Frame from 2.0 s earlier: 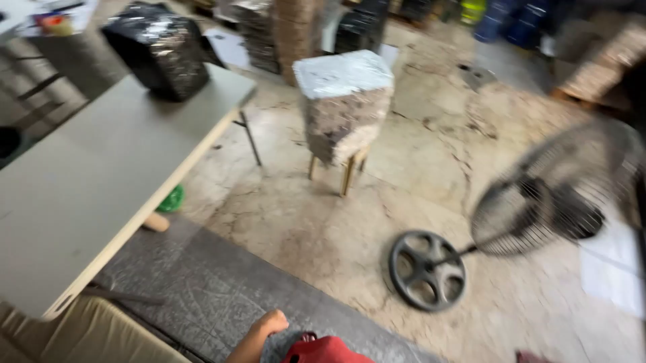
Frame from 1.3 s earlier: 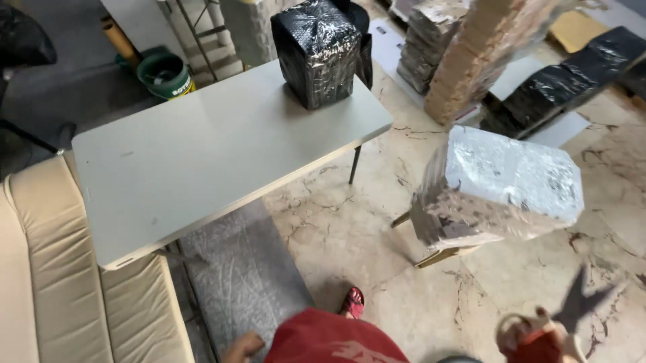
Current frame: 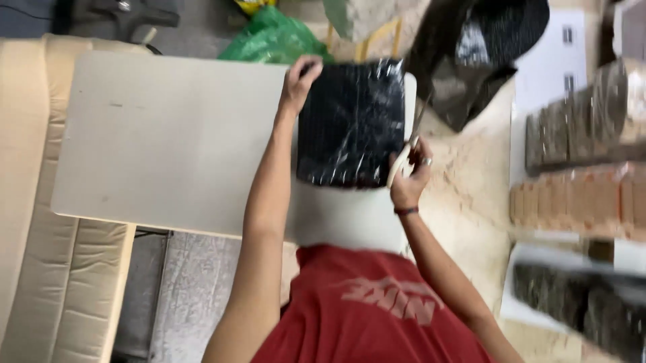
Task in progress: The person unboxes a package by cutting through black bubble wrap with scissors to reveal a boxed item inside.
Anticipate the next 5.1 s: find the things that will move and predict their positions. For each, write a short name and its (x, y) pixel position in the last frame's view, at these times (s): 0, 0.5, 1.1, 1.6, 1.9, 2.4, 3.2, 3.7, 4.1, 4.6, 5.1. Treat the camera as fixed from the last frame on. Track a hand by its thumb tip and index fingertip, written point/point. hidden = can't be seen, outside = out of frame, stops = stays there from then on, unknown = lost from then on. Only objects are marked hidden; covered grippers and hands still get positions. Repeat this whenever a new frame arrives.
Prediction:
black bubble-wrapped package: (350, 123) (320, 161) (319, 155) (326, 155) (324, 157) (323, 157) (324, 154) (327, 162) stops
white and orange scissors: (410, 146) (355, 70) (480, 157) (457, 214) (435, 193) (446, 196) (455, 189) (422, 126) (401, 198) (382, 166) (334, 118)
left hand: (319, 73)/(321, 68) (292, 216)/(282, 214) (407, 197)/(410, 156) (360, 171)/(346, 137) (365, 161)/(355, 136) (390, 183)/(392, 148) (390, 170)/(390, 168) (327, 191)/(304, 182) (411, 206)/(407, 199) (386, 176)/(388, 177) (332, 139)/(334, 144)
right hand: (395, 158)/(420, 141) (355, 76)/(362, 59) (478, 158)/(467, 155) (470, 235)/(446, 218) (458, 209)/(425, 195) (477, 200)/(436, 203) (482, 200)/(439, 188) (456, 125)/(419, 140) (419, 184)/(397, 208) (426, 164)/(399, 129) (347, 95)/(345, 96)

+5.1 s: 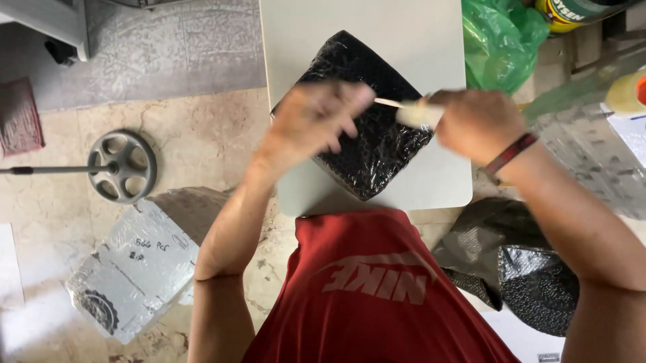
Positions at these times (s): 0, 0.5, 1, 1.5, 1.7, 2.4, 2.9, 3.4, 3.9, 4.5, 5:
black bubble-wrapped package: (358, 119) (354, 110) (349, 107) (349, 111) (350, 111) (351, 111) (354, 112) (347, 111) stops
white and orange scissors: (404, 108) (460, 81) (367, 70) (370, 74) (368, 75) (372, 80) (381, 96) (377, 78) (377, 84) (382, 95) (383, 91)
left hand: (361, 97)/(362, 107) (300, 89)/(291, 78) (308, 62)/(304, 52) (307, 63)/(305, 52) (308, 63)/(305, 53) (307, 63)/(306, 53) (316, 73)/(321, 66) (323, 80)/(338, 76) (323, 82)/(341, 80) (341, 90)/(349, 94) (347, 93)/(349, 98)
right hand: (431, 116)/(432, 116) (446, 96)/(423, 104) (372, 86)/(389, 102) (370, 87)/(395, 91) (370, 87)/(396, 93) (374, 94)/(399, 110) (385, 108)/(408, 127) (382, 95)/(399, 102) (381, 96)/(404, 110) (386, 111)/(403, 125) (386, 111)/(401, 121)

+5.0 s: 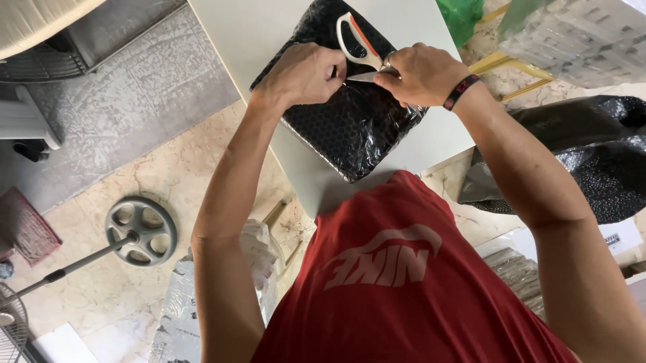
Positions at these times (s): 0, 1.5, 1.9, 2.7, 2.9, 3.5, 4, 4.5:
black bubble-wrapped package: (340, 91) (354, 90) (358, 90) (353, 91) (353, 90) (356, 90) (356, 82) (346, 85)
white and orange scissors: (371, 61) (432, 76) (459, 99) (376, 67) (365, 62) (365, 61) (408, 51) (442, 54)
left hand: (335, 78)/(339, 83) (340, 95)/(336, 91) (351, 98)/(330, 93) (344, 96)/(341, 93) (343, 95)/(339, 93) (344, 95)/(340, 95) (348, 94)/(345, 82) (334, 95)/(334, 92)
right hand: (382, 80)/(401, 84) (436, 93)/(447, 107) (450, 116)/(449, 135) (381, 80)/(395, 83) (374, 79)/(392, 84) (374, 77)/(398, 84) (410, 70)/(416, 79) (427, 66)/(435, 96)

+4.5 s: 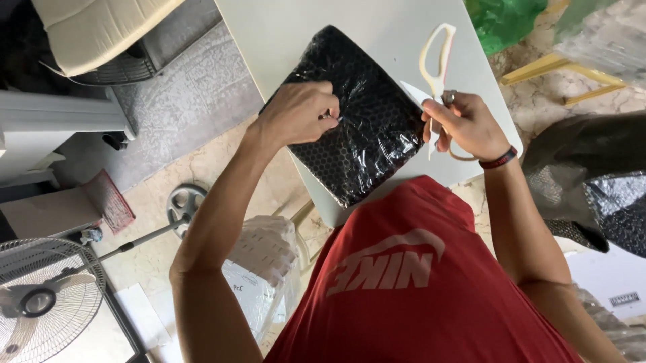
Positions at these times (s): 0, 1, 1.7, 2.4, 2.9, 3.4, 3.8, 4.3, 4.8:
black bubble-wrapped package: (344, 115) (340, 114) (335, 112) (337, 110) (337, 109) (334, 105) stops
white and orange scissors: (436, 91) (419, 104) (371, 106) (367, 101) (356, 99) (356, 97) (353, 95) (376, 103) (392, 109)
left hand: (332, 124)/(332, 121) (350, 133)/(343, 123) (349, 136)/(341, 120) (347, 137)/(341, 120) (344, 138)/(343, 125) (343, 138)/(342, 125) (342, 139)/(343, 127) (338, 139)/(340, 131) (341, 132)/(343, 113)
right hand: (419, 103)/(428, 131) (405, 122)/(420, 147) (383, 131)/(387, 132) (379, 122)/(380, 120) (370, 117)/(381, 123) (372, 116)/(386, 127) (373, 114)/(386, 125) (389, 121)/(411, 132) (403, 127)/(423, 137)

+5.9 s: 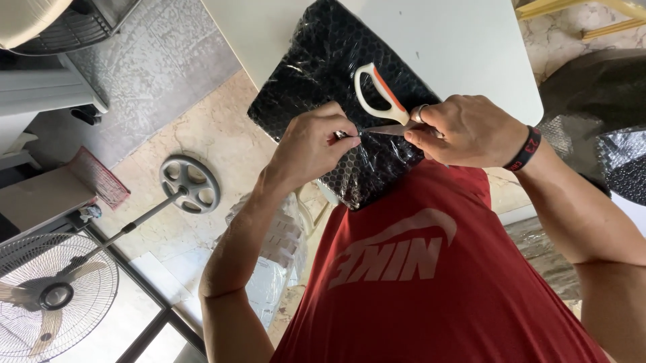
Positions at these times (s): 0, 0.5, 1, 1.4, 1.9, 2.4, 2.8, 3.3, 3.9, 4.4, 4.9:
black bubble-wrapped package: (340, 101) (342, 100) (342, 102) (350, 113) (351, 114) (358, 116) (356, 117) (352, 113) (357, 123) (354, 120) (351, 121)
white and orange scissors: (394, 111) (373, 112) (375, 111) (380, 121) (412, 129) (396, 127) (390, 123) (392, 124) (390, 133) (374, 124) (389, 137)
left hand: (353, 142)/(357, 139) (357, 142)/(358, 138) (357, 142)/(358, 142) (357, 151)/(354, 145) (371, 152)/(364, 136) (371, 160)/(362, 152) (370, 160)/(364, 150) (379, 161)/(371, 150) (376, 162)/(372, 153) (375, 165)/(370, 157) (375, 166)/(371, 160)
right hand: (410, 134)/(429, 135) (397, 137)/(421, 138) (397, 140)/(416, 143) (409, 135)/(427, 141) (425, 150)/(445, 159) (415, 147)/(431, 150) (411, 144)/(414, 140) (414, 144)/(407, 144) (412, 151)/(411, 142) (400, 150)/(403, 145) (409, 159)/(420, 156)

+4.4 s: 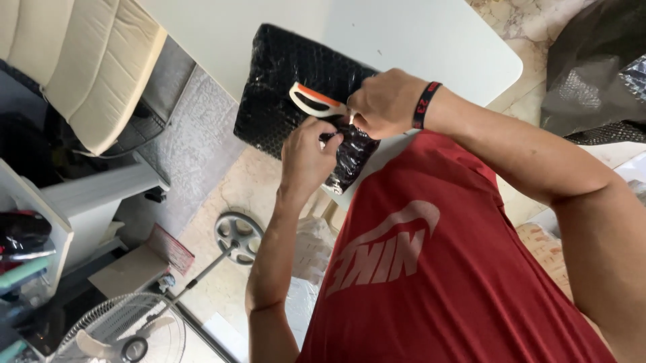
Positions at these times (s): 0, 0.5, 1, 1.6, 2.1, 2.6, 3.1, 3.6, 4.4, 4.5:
black bubble-wrapped package: (308, 105) (308, 108) (308, 102) (313, 102) (314, 104) (321, 106) (325, 109) (327, 112) (306, 109) (311, 110)
white and orange scissors: (328, 105) (344, 111) (335, 107) (379, 108) (394, 109) (368, 123) (377, 121) (380, 122) (425, 75) (417, 59)
left hand: (339, 139)/(335, 134) (342, 142)/(338, 138) (343, 141)/(339, 135) (344, 147)/(339, 142) (355, 147)/(359, 138) (354, 154)/(353, 149) (354, 152)/(354, 147) (360, 158)/(361, 161) (222, 110)/(222, 102) (227, 122)/(241, 112)
right hand: (357, 120)/(365, 118) (365, 124)/(382, 122) (365, 129)/(379, 123) (398, 127)/(418, 130) (405, 135)/(425, 141) (387, 139)/(404, 146) (391, 140)/(391, 136) (386, 144)/(388, 140) (413, 86)/(408, 81) (399, 72)/(403, 70)

